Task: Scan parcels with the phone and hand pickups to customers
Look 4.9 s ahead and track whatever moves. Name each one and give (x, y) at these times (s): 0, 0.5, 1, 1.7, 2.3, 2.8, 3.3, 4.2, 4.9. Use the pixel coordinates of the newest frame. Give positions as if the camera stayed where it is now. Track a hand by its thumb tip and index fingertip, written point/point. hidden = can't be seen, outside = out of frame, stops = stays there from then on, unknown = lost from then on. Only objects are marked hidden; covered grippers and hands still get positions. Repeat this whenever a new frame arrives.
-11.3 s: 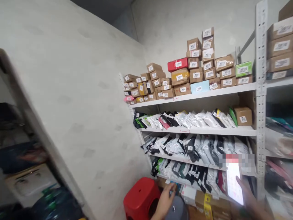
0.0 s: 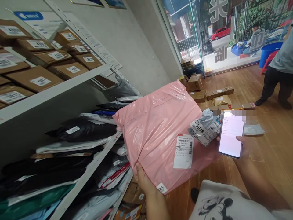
smartphone: (231, 134) (231, 136) (222, 143) (223, 153) (223, 160) (223, 159) (220, 158) (220, 158) (216, 156)
large pink mailer bag: hidden (160, 138) (167, 145) (195, 184) (185, 183) (187, 184) (185, 181) (189, 170) (185, 158)
small grey parcel labeled 3016: (206, 126) (205, 129) (200, 141) (188, 159) (178, 174) (180, 178) (176, 168) (179, 160) (173, 159)
right hand: (234, 136)/(226, 124) (233, 139)/(221, 128) (223, 142)/(215, 139) unknown

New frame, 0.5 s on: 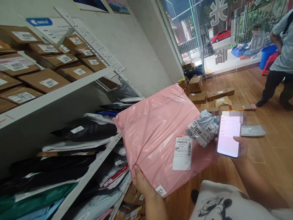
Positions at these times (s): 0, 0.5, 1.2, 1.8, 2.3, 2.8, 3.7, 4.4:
smartphone: (229, 135) (221, 142) (222, 153) (223, 160) (222, 159) (220, 157) (220, 157) (216, 156)
large pink mailer bag: (160, 137) (167, 144) (195, 182) (185, 182) (187, 183) (185, 180) (189, 169) (185, 157)
small grey parcel labeled 3016: (204, 128) (199, 140) (188, 158) (178, 173) (180, 177) (176, 167) (179, 159) (173, 158)
left hand: (137, 164)/(136, 163) (158, 153)/(155, 157) (187, 160)/(186, 162) (179, 175)/(177, 180) (181, 180)/(179, 184) (176, 170)/(174, 172) (179, 161)/(177, 162) (170, 162)/(168, 163)
right hand: (231, 137)/(220, 127) (221, 141)/(214, 138) unknown

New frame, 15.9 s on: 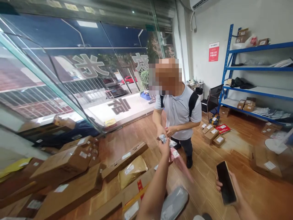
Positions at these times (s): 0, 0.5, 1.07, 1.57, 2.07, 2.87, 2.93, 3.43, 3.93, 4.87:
smartphone: (226, 182) (184, 160) outside outside outside hidden hidden outside outside outside
large pink mailer bag: (179, 162) outside stops
small grey parcel labeled 3016: (164, 139) (156, 116) hidden hidden hidden hidden hidden hidden hidden hidden
left hand: (169, 135)/(166, 136) (179, 164)/(185, 159) outside outside unknown
right hand: (225, 168)/(219, 173) (187, 151)/(183, 156) (146, 219)/(144, 211) outside outside outside outside unknown

